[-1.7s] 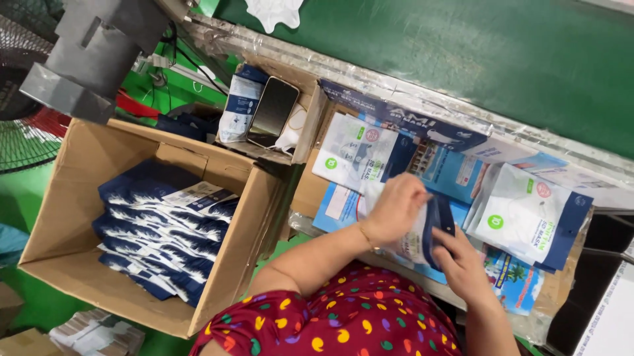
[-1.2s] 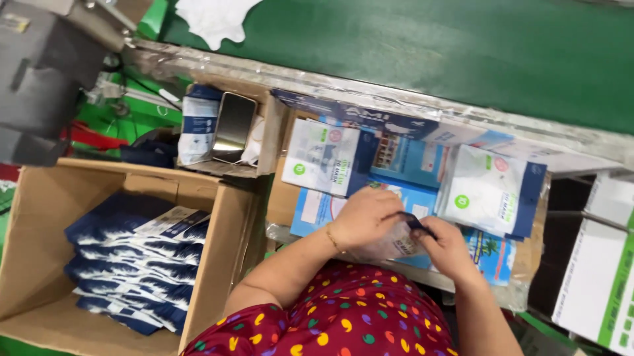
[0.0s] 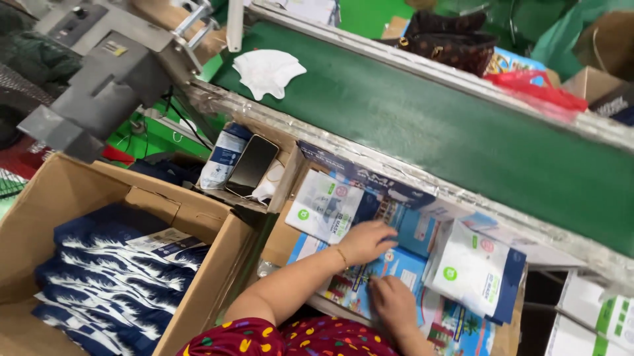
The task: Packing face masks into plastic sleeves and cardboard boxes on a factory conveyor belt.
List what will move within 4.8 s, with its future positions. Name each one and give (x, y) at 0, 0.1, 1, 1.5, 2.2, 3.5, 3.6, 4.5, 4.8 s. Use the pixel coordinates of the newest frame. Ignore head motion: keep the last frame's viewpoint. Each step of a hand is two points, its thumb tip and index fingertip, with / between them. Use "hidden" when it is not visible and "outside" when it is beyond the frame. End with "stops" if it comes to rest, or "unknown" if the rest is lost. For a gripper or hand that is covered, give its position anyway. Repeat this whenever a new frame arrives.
white and navy mask pouch: (330, 208) (330, 208) (330, 208) (330, 208) (330, 208) (315, 193) (316, 191) (372, 232) (376, 268)
bunch of white face masks: (268, 72) (268, 72) (268, 72) (268, 72) (369, 114) (414, 252) (390, 261) (411, 250) hidden
left hand: (390, 244)/(391, 236) (389, 247)/(389, 241) (389, 249)/(389, 243) (384, 227)/(387, 219) (353, 133)/(360, 126) (339, 218)/(342, 199) (338, 216)/(340, 198) (391, 242)/(391, 239) (393, 248)/(390, 245)
right hand: (368, 288)/(369, 280) (371, 282)/(373, 274) (377, 282)/(377, 276) (377, 280)/(378, 274) (383, 267)/(392, 244) (407, 282)/(407, 263) (393, 285)/(395, 265) (389, 271)/(387, 262) (386, 295)/(377, 287)

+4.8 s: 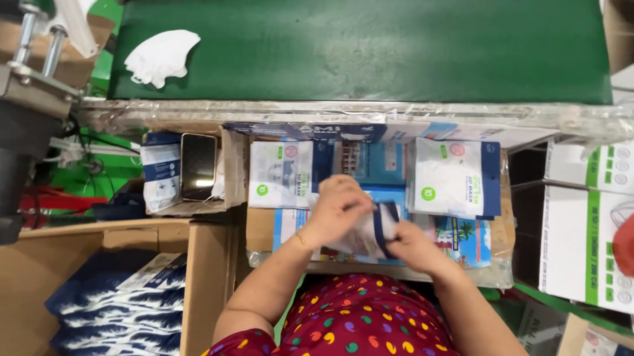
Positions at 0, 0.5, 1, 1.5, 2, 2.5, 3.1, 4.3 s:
white and navy mask pouch: (365, 227) (377, 247) (472, 182) (537, 293) outside outside outside hidden
stack of filled mask pouches: (454, 181) (454, 181) (462, 183) (504, 281) outside outside outside hidden
bunch of white face masks: (160, 56) (160, 56) (160, 56) hidden hidden hidden hidden (340, 98)
left hand: (369, 206)/(365, 203) (377, 235)/(379, 231) (427, 183)/(411, 146) (479, 308)/(483, 240) (494, 355)/(536, 321) (448, 278)/(470, 257) (451, 268)/(465, 255) (324, 112)/(332, 109)
right hand: (388, 246)/(377, 242) (390, 243)/(384, 234) (499, 174)/(503, 167) (543, 274)/(541, 274) outside outside outside (413, 195)/(428, 164)

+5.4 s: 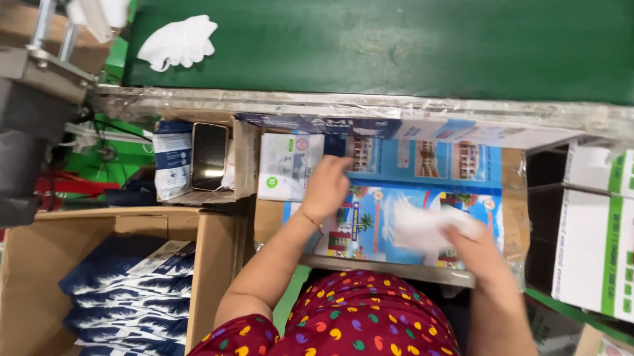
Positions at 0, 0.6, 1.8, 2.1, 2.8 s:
white and navy mask pouch: (297, 167) (303, 170) (374, 235) (379, 238) (452, 156)
bunch of white face masks: (428, 226) (385, 221) hidden hidden hidden
left hand: (348, 180)/(352, 162) (332, 169)/(327, 172) (392, 216)/(388, 211) (386, 213)/(379, 208) (298, 61)/(292, 54)
right hand: (444, 230)/(438, 218) (401, 228)/(398, 211) (396, 222)/(402, 196) (411, 225)/(407, 220) (423, 190)/(448, 162)

